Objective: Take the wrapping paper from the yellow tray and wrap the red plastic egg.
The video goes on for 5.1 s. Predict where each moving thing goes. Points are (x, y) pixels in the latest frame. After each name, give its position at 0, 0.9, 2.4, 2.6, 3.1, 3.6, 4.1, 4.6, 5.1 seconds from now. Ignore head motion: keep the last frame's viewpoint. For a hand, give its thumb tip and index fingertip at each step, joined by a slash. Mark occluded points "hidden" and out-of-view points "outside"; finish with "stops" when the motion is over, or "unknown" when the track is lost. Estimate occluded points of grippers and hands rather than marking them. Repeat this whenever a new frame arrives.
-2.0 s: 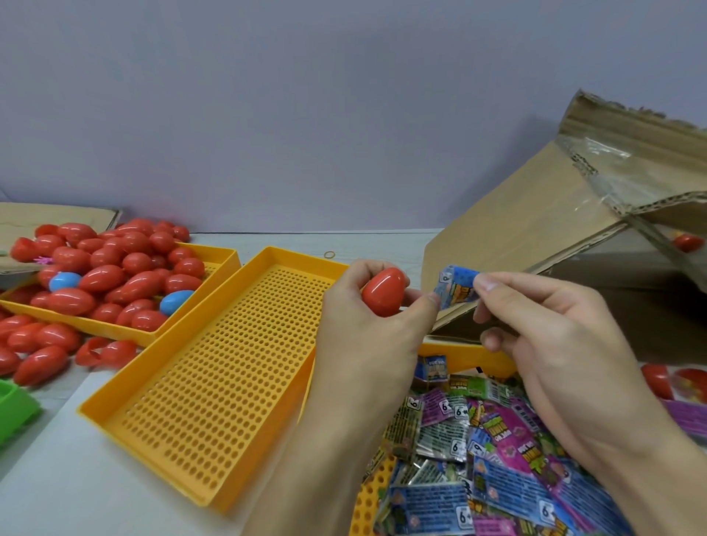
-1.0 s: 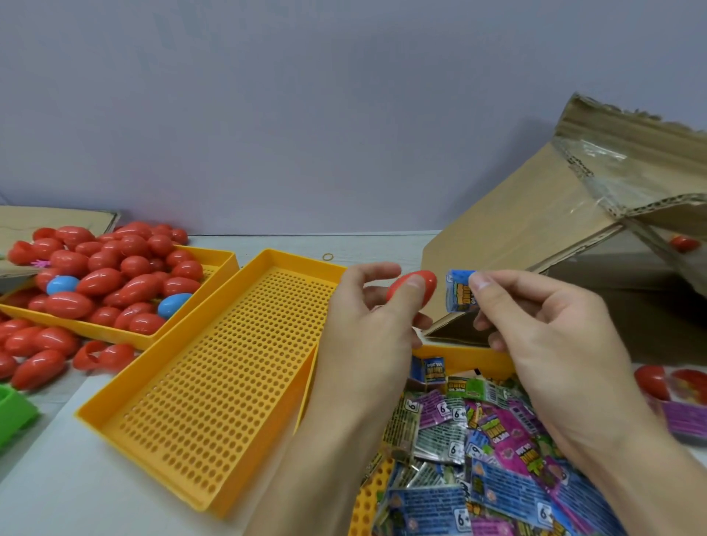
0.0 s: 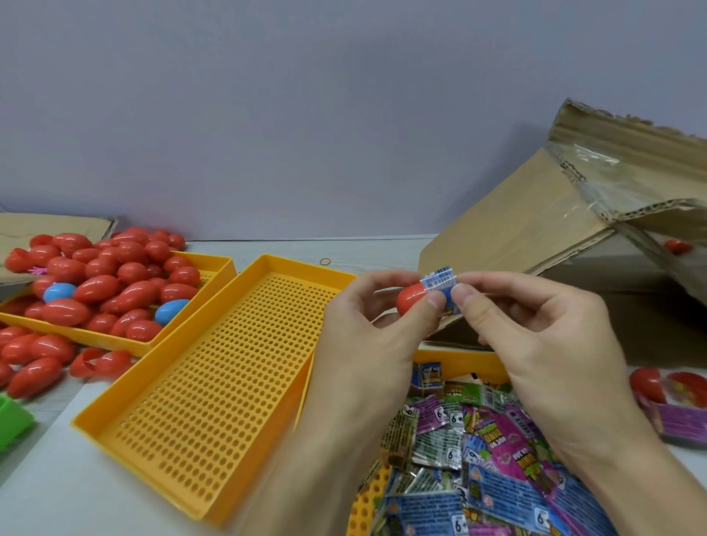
red plastic egg: (421, 298) (436, 292) (435, 293) (435, 292) (434, 292) (429, 292) stops
blue wrapper sleeve: (441, 287) (455, 290) (458, 289) (459, 286) (458, 282) (451, 287) (454, 290) (458, 287) (451, 287)
left hand: (449, 293)/(431, 274) (454, 300)/(447, 269) (457, 307)/(451, 273) (459, 305)/(453, 270) (456, 300)/(449, 270) (456, 304)/(447, 270) (457, 309)/(454, 274) stops
right hand: (461, 291)/(452, 279) (475, 273)/(458, 269) (479, 279)/(453, 262) (481, 279)/(453, 258) (468, 275)/(458, 272) (477, 282)/(458, 263) (473, 279)/(449, 269) (463, 272)/(461, 261) (454, 278)/(448, 278)

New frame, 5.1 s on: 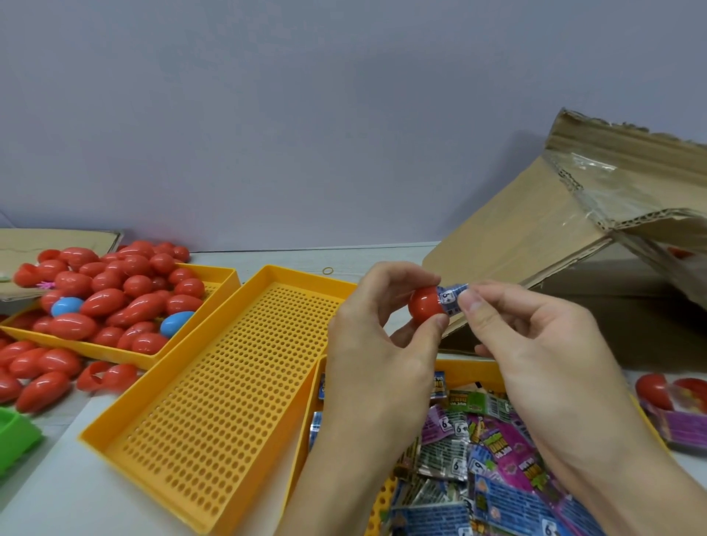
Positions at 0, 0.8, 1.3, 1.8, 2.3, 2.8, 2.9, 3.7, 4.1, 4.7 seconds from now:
red plastic egg: (430, 303) (425, 294) (428, 298) (429, 298) (441, 304) (437, 313) (437, 313) (439, 314) (435, 309) (446, 298)
blue wrapper sleeve: (452, 297) (445, 287) (444, 285) (444, 285) (442, 289) (439, 302) (438, 302) (441, 311) (435, 308) (446, 297)
left hand: (455, 317)/(454, 283) (439, 297)/(442, 277) (459, 301)/(438, 285) (457, 297)/(450, 276) (442, 285)/(448, 282) (416, 274)/(466, 304) (416, 275)/(476, 311) (421, 280)/(468, 299) (417, 274)/(471, 306) (428, 268)/(468, 298)
right hand: (455, 288)/(449, 288) (434, 321)/(443, 271) (428, 326)/(443, 272) (430, 321)/(440, 268) (424, 325)/(435, 266) (418, 343)/(421, 274) (418, 341)/(421, 271) (429, 336)/(412, 273) (422, 345)/(422, 265) (431, 318)/(432, 261)

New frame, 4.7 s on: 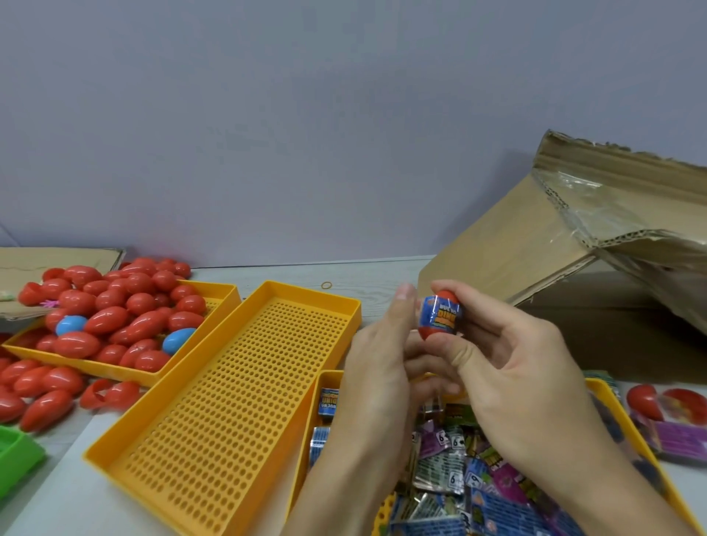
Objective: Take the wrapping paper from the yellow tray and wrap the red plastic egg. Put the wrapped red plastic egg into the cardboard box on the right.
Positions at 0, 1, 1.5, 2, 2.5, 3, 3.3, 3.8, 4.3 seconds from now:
red plastic egg: (440, 315) (429, 309) (473, 198) hidden hidden hidden hidden hidden hidden
blue wrapper sleeve: (440, 314) (433, 311) (482, 192) hidden hidden hidden hidden hidden hidden
red plastic egg: (191, 305) (191, 305) (191, 305) (191, 305) (220, 272) (258, 230) (286, 198) (355, 263) (389, 274)
left hand: (422, 286)/(460, 315) (433, 300)/(435, 305) (502, 189)/(480, 169) (441, 232)/(442, 232) (196, 291)/(195, 281) (198, 273)/(203, 264) (296, 196)/(299, 188) (340, 255)/(364, 250) (373, 268)/(391, 262)
right hand: (426, 334)/(426, 279) (425, 336)/(421, 291) (425, 334)/(421, 295) (434, 339)/(423, 315) (436, 344)/(416, 332) (437, 347)/(414, 355) (397, 431)/(376, 439) (378, 482)/(373, 455) (385, 456)/(379, 457)

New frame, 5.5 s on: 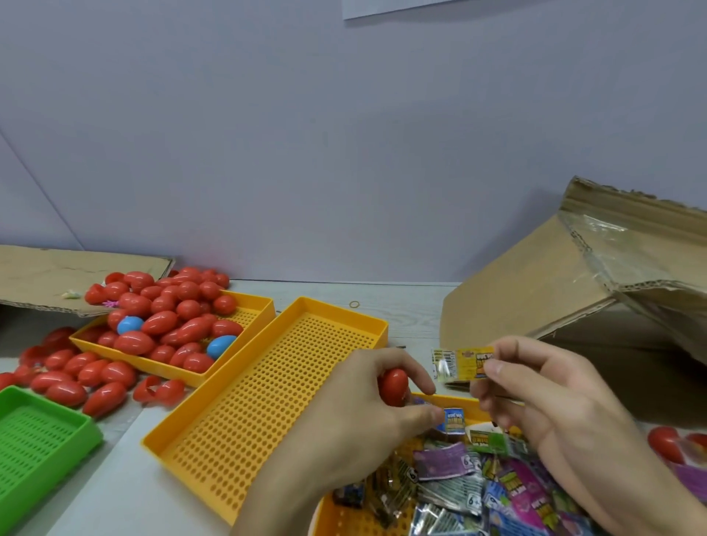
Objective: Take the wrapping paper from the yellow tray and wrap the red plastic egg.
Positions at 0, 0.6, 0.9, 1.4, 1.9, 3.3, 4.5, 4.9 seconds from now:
red plastic egg: (393, 386) (405, 369) (405, 358) (405, 336) (402, 333) (411, 364) (412, 374) (409, 372)
yellow wrapper sleeve: (463, 365) (470, 361) (478, 354) (481, 347) (482, 342) (465, 361) (465, 372) (465, 369)
left hand: (461, 404)/(439, 381) (438, 358)/(437, 377) (448, 361)/(434, 349) (433, 339)/(427, 311) (401, 312)/(408, 307) (475, 361)/(451, 388) (480, 390)/(460, 376) (474, 386)/(457, 370)
right hand: (472, 378)/(475, 381) (487, 353)/(481, 377) (494, 346)/(488, 371) (497, 343)/(494, 369) (497, 341)/(494, 367) (477, 346)/(458, 345) (482, 355)/(456, 357) (481, 347)/(454, 356)

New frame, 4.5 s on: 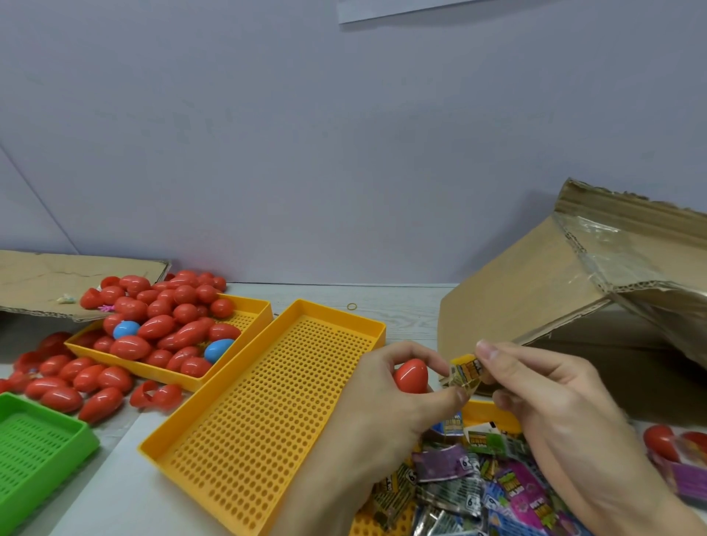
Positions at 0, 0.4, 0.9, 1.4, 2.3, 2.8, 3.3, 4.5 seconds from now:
red plastic egg: (411, 377) (407, 375) (401, 369) (406, 370) (435, 365) (436, 363) (444, 361) (445, 359)
yellow wrapper sleeve: (463, 374) (462, 370) (455, 377) (458, 375) (471, 358) (459, 355) (467, 358) (465, 349)
left hand: (478, 392)/(458, 378) (472, 387)/(455, 372) (445, 363)/(445, 373) (448, 355)/(447, 375) (452, 361)/(448, 346) (467, 366)/(447, 345) (480, 381)/(453, 344) (477, 372)/(470, 337)
right hand: (480, 357)/(453, 359) (478, 349)/(452, 357) (472, 362)/(440, 361) (473, 353)/(445, 365) (494, 338)/(475, 325) (479, 351)/(461, 336) (488, 345)/(469, 326) (482, 358)/(467, 334)

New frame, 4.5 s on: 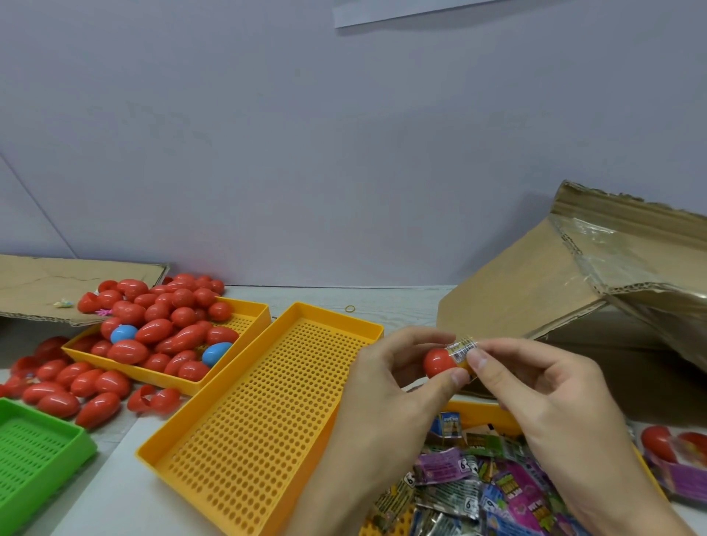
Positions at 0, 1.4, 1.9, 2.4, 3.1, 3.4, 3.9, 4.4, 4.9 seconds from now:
red plastic egg: (442, 361) (442, 352) (439, 352) (442, 350) (448, 353) (454, 351) (446, 344) (444, 356) (447, 368)
yellow wrapper sleeve: (462, 351) (454, 343) (451, 344) (455, 346) (454, 349) (460, 347) (459, 339) (460, 355) (459, 371)
left hand: (474, 374)/(467, 339) (451, 340)/(449, 335) (455, 338)/(473, 352) (454, 336)/(459, 333) (439, 332)/(459, 339) (447, 336)/(460, 329) (458, 337)/(456, 330) (455, 358)/(434, 325) (451, 369)/(447, 337)
right hand: (479, 360)/(464, 336) (434, 390)/(460, 304) (437, 392)/(456, 310) (439, 393)/(460, 309) (432, 393)/(457, 311) (439, 383)/(468, 308) (454, 382)/(476, 298) (472, 355)/(464, 336) (464, 362)/(462, 358)

